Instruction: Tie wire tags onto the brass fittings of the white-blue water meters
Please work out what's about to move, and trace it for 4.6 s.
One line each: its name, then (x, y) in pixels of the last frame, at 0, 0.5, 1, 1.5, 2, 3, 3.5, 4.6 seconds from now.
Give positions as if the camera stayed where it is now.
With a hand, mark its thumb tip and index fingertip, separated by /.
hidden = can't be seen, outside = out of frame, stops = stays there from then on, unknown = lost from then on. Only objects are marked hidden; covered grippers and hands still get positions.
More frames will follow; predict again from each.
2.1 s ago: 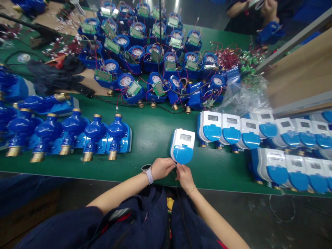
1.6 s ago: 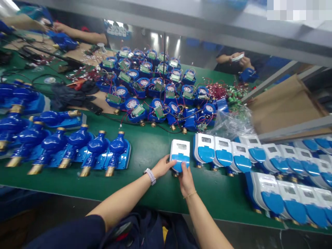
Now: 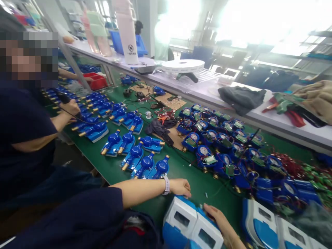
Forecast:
white-blue water meter: (205, 234) (206, 230) (207, 232) (209, 233) (206, 231) outside outside outside
white-blue water meter: (179, 220) (198, 215) (205, 216) (205, 216) (194, 210) outside outside outside
white-blue water meter: (160, 168) (160, 168) (165, 177) (173, 193) (168, 192) outside outside outside
left hand: (191, 197)/(190, 195) (192, 207)/(190, 184) (165, 184)/(168, 181) (182, 178)/(177, 169) (174, 177)/(168, 172) outside unknown
right hand: (204, 204)/(207, 213) (214, 211)/(212, 207) (215, 229)/(215, 222) (218, 236)/(218, 231) (215, 236)/(218, 231) outside unknown

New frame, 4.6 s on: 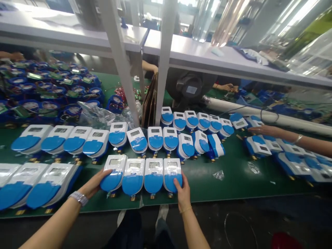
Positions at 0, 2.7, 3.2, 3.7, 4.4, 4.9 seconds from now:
white-blue water meter: (52, 184) (41, 197) hidden hidden hidden hidden
white-blue water meter: (22, 185) (6, 195) hidden hidden hidden hidden
white-blue water meter: (4, 176) (3, 190) hidden hidden hidden hidden
left hand: (112, 168)/(113, 165) outside unknown
right hand: (175, 179)/(181, 170) (45, 194)/(76, 177) unknown

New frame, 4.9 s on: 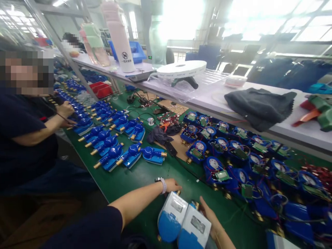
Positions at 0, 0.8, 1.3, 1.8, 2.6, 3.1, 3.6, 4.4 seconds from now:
white-blue water meter: (169, 225) (194, 226) (194, 226) (196, 235) hidden hidden hidden hidden
white-blue water meter: (172, 216) (168, 210) (168, 210) (174, 218) outside hidden hidden hidden
white-blue water meter: (154, 155) (159, 169) (151, 188) (158, 198) outside hidden hidden hidden
white-blue water meter: (132, 155) (132, 155) (132, 155) (132, 155) (132, 155) (132, 155) (132, 154) (156, 187)
white-blue water meter: (112, 156) (112, 156) (112, 156) (112, 156) (112, 156) (112, 156) (114, 154) (142, 175)
left hand: (182, 189)/(178, 193) (153, 156)/(158, 152) (152, 178)/(152, 169) (162, 195)/(165, 184) outside (105, 171)/(103, 158) (99, 162)/(104, 155) (138, 169)/(146, 154)

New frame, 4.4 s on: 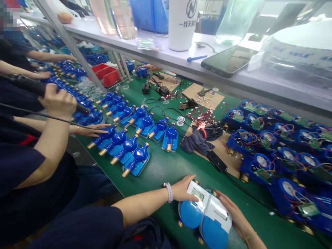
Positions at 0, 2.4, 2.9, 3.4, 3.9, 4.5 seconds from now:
white-blue water meter: (137, 159) (137, 159) (139, 160) (169, 214) (196, 204) (198, 198)
white-blue water meter: (127, 149) (127, 149) (126, 150) (143, 206) (175, 190) (174, 189)
left hand: (196, 205)/(194, 175) (137, 176)/(135, 160) (118, 163)/(124, 153) (155, 177)/(150, 178) (177, 184)/(177, 163) (101, 150)/(101, 140)
right hand: (219, 195)/(214, 191) (217, 208)/(224, 194) (139, 179)/(135, 176) (168, 184)/(166, 176) (186, 172)/(189, 177) (139, 163)/(138, 151)

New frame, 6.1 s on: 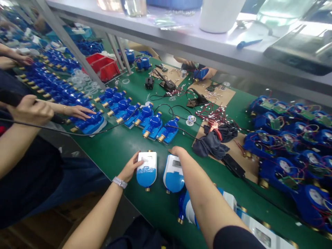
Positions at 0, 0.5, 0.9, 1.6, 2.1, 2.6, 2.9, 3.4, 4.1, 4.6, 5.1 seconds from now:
white-blue water meter: (225, 216) (225, 216) (225, 216) (240, 226) (241, 237) outside stops
white-blue water meter: (189, 206) (189, 206) (194, 199) (197, 199) stops
white-blue water meter: (171, 180) (168, 191) (172, 190) (172, 190) (172, 190) (172, 190) (172, 190) (172, 190) (172, 190) (172, 190) hidden
white-blue water meter: (147, 169) (158, 170) (156, 173) (160, 184) (159, 182) (165, 183) (162, 179) (160, 179) (174, 188) (196, 201) (194, 204)
left hand: (145, 161)/(142, 151) (161, 160)/(162, 154) (159, 168)/(159, 159) (165, 181)/(162, 167) (165, 179)/(162, 168) (172, 181)/(167, 169) (170, 180)/(164, 169) (170, 179)/(161, 168) (185, 189)/(175, 175) (208, 205)/(198, 187) unknown

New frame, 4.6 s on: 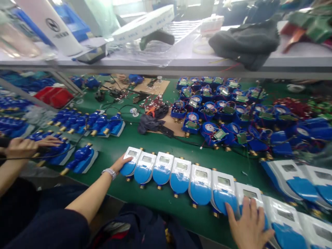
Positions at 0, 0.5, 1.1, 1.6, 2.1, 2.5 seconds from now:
white-blue water meter: (114, 125) (114, 125) (113, 130) (101, 146) (119, 137) (125, 135)
right hand: (231, 204)/(247, 195) (189, 175)/(196, 158) (107, 147)/(104, 134) (92, 150)/(90, 131) (105, 129)/(113, 117) (116, 131)/(122, 120)

